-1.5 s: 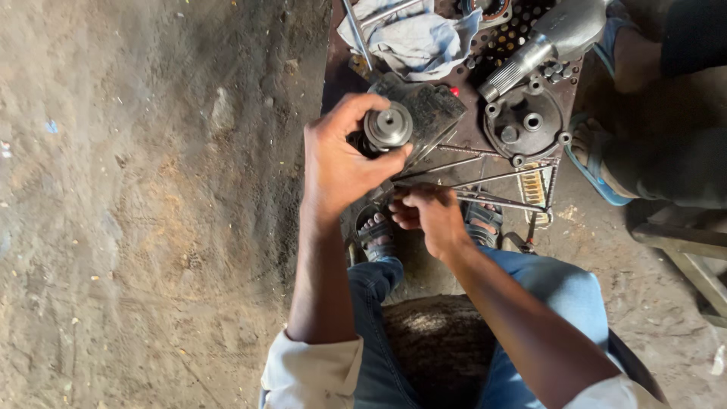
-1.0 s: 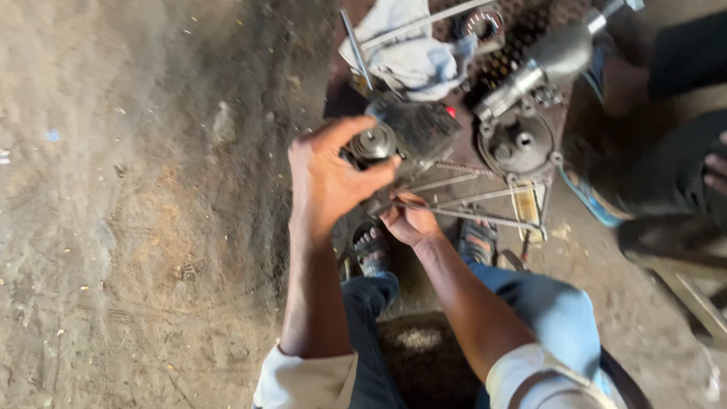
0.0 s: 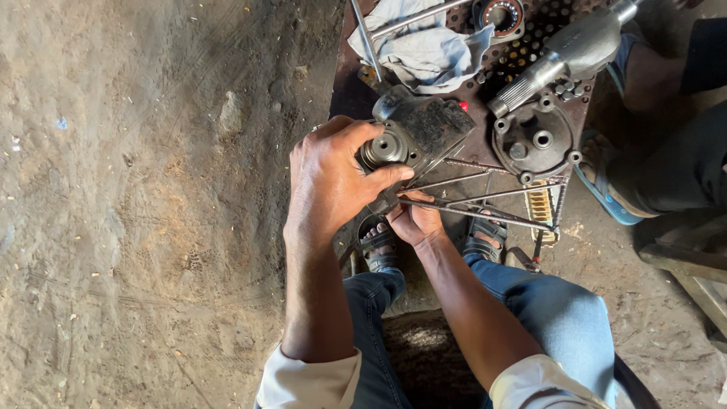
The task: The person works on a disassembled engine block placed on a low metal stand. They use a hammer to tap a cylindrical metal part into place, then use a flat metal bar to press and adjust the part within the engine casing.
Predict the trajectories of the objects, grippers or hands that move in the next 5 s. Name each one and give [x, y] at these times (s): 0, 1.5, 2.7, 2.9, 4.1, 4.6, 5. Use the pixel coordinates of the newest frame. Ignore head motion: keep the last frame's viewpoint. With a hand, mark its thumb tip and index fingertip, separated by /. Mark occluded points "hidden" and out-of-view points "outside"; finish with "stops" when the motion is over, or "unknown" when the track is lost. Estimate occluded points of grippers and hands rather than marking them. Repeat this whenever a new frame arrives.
left hand: [403, 172]/[378, 132] [399, 160]/[385, 121] [400, 154]/[378, 122] [401, 158]/[378, 128] [408, 166]/[379, 135] [408, 171]/[379, 131] [401, 169]/[377, 138]

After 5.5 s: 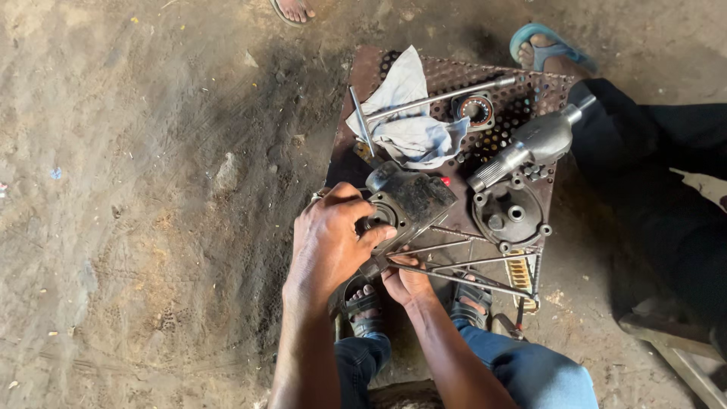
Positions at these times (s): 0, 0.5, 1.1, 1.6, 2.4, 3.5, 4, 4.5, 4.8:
dark cast metal gear housing: [409, 204] [409, 204] [409, 204] [409, 204] [409, 204] [390, 207] [388, 206] [390, 205] [397, 204]
left hand: [392, 234]/[374, 214] [388, 236]/[370, 217] [379, 237]/[371, 219] [375, 247]/[368, 197] [334, 205]/[331, 195] [348, 196]/[351, 213] [347, 195]/[351, 213] [348, 194]/[353, 200] [377, 220]/[367, 202]
right hand: [402, 242]/[405, 244] [397, 244]/[396, 242] [389, 253]/[388, 245] [388, 247]/[383, 240] [375, 330]/[384, 326] [378, 231]/[377, 213] [378, 230]/[378, 213] [380, 227]/[381, 212] [413, 191]/[410, 181]

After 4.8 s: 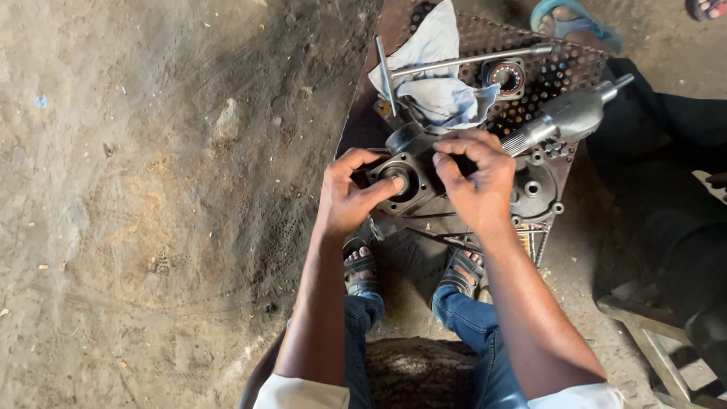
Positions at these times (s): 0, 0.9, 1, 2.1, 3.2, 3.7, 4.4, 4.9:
dark cast metal gear housing: [418, 170] [418, 172] [420, 171] [416, 174] [423, 169] [413, 179] [476, 179] [476, 179]
flat metal bar with worn yellow paint: [387, 112] [387, 112] [387, 112] [387, 112] [387, 112] [374, 128] [331, 137] [334, 144]
left hand: [400, 184]/[390, 165] [397, 191]/[396, 171] [397, 191]/[397, 171] [351, 151]/[355, 149] [345, 145]/[356, 146] [354, 132]/[364, 115] [291, 133]/[292, 129] [279, 129]/[290, 124]
right hand: [440, 159]/[440, 147] [439, 159]/[438, 147] [440, 160]/[439, 148] [463, 200]/[485, 180] [457, 192]/[488, 173] [474, 188]/[463, 158] [612, 342]/[602, 331] outside

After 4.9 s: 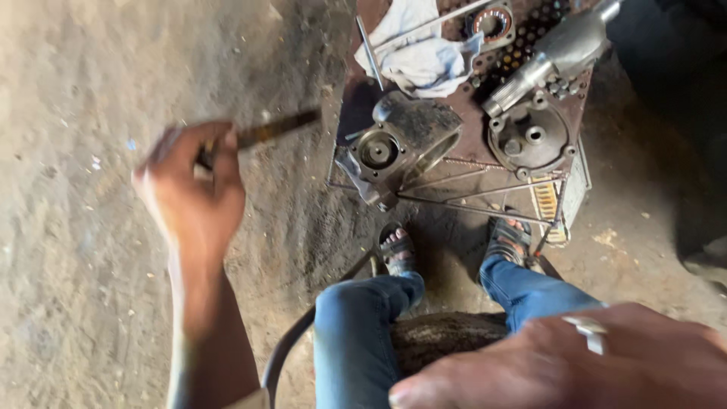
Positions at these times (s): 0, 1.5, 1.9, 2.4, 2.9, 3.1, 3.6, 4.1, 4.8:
dark cast metal gear housing: [404, 140] [393, 150] stops
flat metal bar with worn yellow paint: [259, 134] [389, 71] [397, 73] [404, 71] [407, 68] [405, 67] [401, 69] [401, 73] [420, 70]
left hand: [222, 130]/[229, 124] [366, 158]/[362, 137] [365, 162]/[362, 140] [364, 162]/[362, 141] [362, 163]/[360, 141] [362, 163]/[360, 141] [362, 162]/[360, 141] [362, 163]/[360, 142] [358, 153]/[358, 142]
right hand: outside/[644, 394] [402, 141]/[401, 118] [408, 145]/[403, 124] [413, 149]/[398, 110] [406, 143]/[404, 119] [407, 143]/[406, 125] [405, 144]/[404, 126] [409, 149]/[403, 126] [411, 153]/[408, 137]

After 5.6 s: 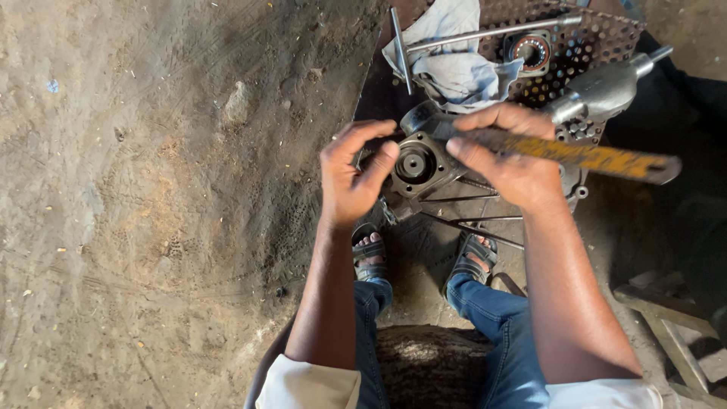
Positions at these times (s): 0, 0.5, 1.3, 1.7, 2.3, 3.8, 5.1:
flat metal bar with worn yellow paint: [559, 151] [531, 216] [519, 199] [525, 199] [517, 204] [524, 194] [507, 205]
left hand: [393, 144]/[391, 126] [394, 150]/[398, 136] [386, 149]/[398, 139] [386, 149]/[397, 139] stops
right hand: [452, 144]/[463, 127] [451, 176]/[459, 168] [444, 169]/[449, 157] [444, 165]/[449, 155] [444, 169]/[447, 159] [445, 169]/[449, 156] [440, 169]/[446, 162]

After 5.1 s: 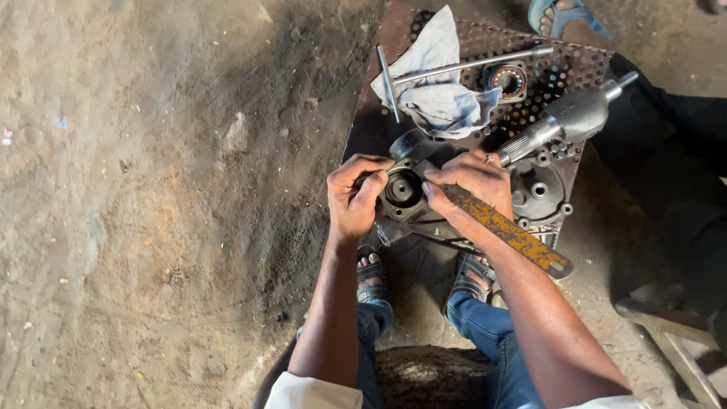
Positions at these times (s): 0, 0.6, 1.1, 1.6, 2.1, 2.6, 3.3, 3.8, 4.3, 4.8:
flat metal bar with worn yellow paint: [492, 219] [484, 220] [482, 219] [482, 220] [481, 223] [474, 208] [543, 148] [550, 138] [520, 103] [509, 98]
left hand: [378, 175]/[387, 166] [378, 174]/[389, 165] [378, 173]/[388, 164] [379, 172]/[389, 163] [380, 173]/[390, 163] [380, 172]/[390, 163] [389, 172]/[390, 160] [389, 164]/[387, 162] [394, 165]/[397, 159] [396, 169]/[410, 155]
right hand: [428, 188]/[433, 181] [424, 186]/[430, 179] [423, 184]/[429, 177] [423, 184]/[429, 176] [424, 184]/[429, 178] [422, 172]/[430, 167] [465, 153]/[470, 150] [456, 151]/[473, 139] [433, 148]/[477, 102] [430, 151]/[483, 87]

